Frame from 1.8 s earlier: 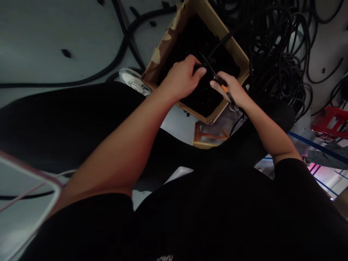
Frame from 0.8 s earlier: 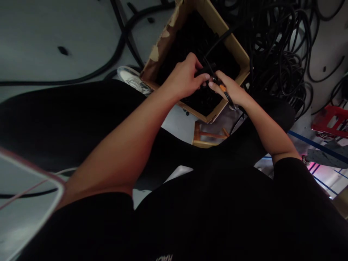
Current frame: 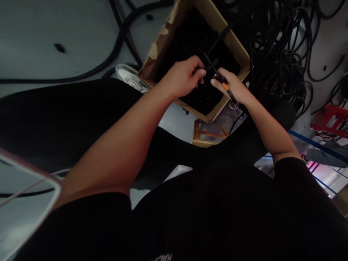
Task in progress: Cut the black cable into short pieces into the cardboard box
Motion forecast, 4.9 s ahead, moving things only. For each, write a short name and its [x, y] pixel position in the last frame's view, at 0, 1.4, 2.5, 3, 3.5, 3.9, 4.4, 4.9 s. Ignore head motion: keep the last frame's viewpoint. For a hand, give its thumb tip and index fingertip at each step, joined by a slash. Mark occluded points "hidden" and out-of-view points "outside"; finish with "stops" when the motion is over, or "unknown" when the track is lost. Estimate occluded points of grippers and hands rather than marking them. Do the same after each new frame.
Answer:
long black cable: [216, 44] [207, 46] [204, 43] [194, 38] [196, 39] stops
left hand: [207, 71]/[207, 71] [202, 70]/[196, 63] [201, 72]/[202, 68] [200, 73]/[204, 71] [204, 73]/[201, 70] [206, 76]/[205, 76] [202, 73]/[207, 69] [203, 70]/[202, 62]
right hand: [204, 80]/[213, 82] [203, 83]/[209, 84] [203, 77]/[214, 85] [206, 82]/[215, 85] [204, 88]/[212, 87] [200, 82]/[209, 84] [203, 81]/[213, 84] [207, 82]/[216, 85]

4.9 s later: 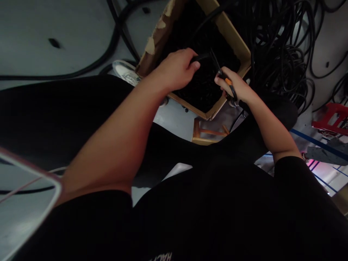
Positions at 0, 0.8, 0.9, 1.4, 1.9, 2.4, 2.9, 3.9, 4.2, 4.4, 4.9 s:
black and orange scissors: [223, 75] [218, 76] [218, 76] [220, 77] [214, 82] [219, 74] [219, 74] [218, 76] [218, 75] [219, 76] [220, 80]
long black cable: [196, 32] [195, 31] [195, 31] [196, 28] [200, 30] [195, 27] [192, 30] [191, 27] [188, 28] [186, 27] [187, 23]
left hand: [202, 66]/[202, 58] [205, 71]/[203, 64] [202, 70]/[202, 62] [197, 62]/[201, 56] [197, 72]/[195, 60] [200, 63]/[201, 59] [199, 63]/[204, 61] [206, 68]/[204, 64] [204, 68]/[205, 61] [202, 67]/[203, 58] [199, 65]/[197, 54]
right hand: [207, 78]/[215, 82] [201, 74]/[211, 80] [201, 74]/[212, 79] [205, 79]/[213, 83] [204, 85]/[203, 79] [203, 74]/[212, 78] [201, 73]/[213, 79] [199, 75]/[209, 77] [201, 70]/[214, 78] [201, 70]/[216, 79] [205, 81]/[211, 81]

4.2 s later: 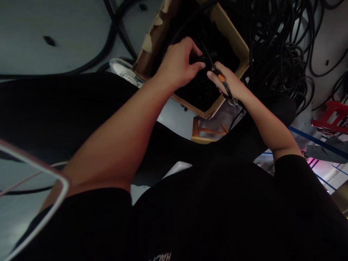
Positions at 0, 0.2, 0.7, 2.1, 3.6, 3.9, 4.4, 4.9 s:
black and orange scissors: [217, 73] [218, 74] [219, 78] [217, 73] [213, 72] [212, 72] [214, 76] [222, 65]
long black cable: [186, 24] [184, 23] [185, 19] [183, 24] [176, 21] [175, 24] [164, 22] [173, 22]
left hand: [202, 66]/[203, 58] [201, 65]/[201, 56] [197, 62]/[195, 51] [200, 66]/[198, 57] [199, 63]/[198, 58] [198, 62]/[198, 58] [194, 62]/[192, 54] [202, 72]/[196, 62]
right hand: [199, 68]/[213, 76] [200, 68]/[214, 77] [204, 79]/[210, 79] [199, 69]/[214, 77] [192, 69]/[205, 73] [192, 62]/[205, 76] [195, 73]/[209, 81] [201, 66]/[209, 62]

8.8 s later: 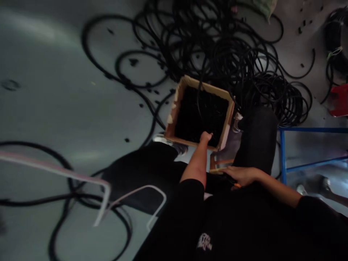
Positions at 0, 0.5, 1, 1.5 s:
black and orange scissors: [233, 182] [227, 172] [220, 152] [213, 129]
long black cable: [199, 105] [196, 102] [191, 97] [196, 102]
right hand: [230, 198]/[217, 174] [224, 184]/[226, 171] unknown

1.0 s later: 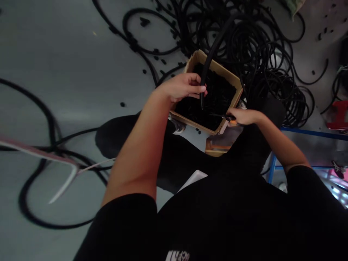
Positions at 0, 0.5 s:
black and orange scissors: [221, 135] [218, 111]
long black cable: [206, 71] [208, 79]
left hand: [209, 91]/[201, 87] [212, 97]/[206, 94]

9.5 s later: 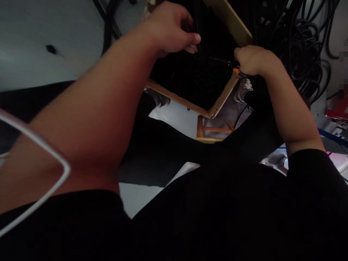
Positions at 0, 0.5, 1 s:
black and orange scissors: [231, 66] [222, 65] [220, 74]
long black cable: [198, 25] [205, 23] [195, 11]
left hand: [195, 42]/[199, 41] [201, 51]/[201, 41] [199, 25]/[194, 19]
right hand: [235, 74]/[235, 64] [226, 72]/[223, 58] [224, 76]/[220, 70]

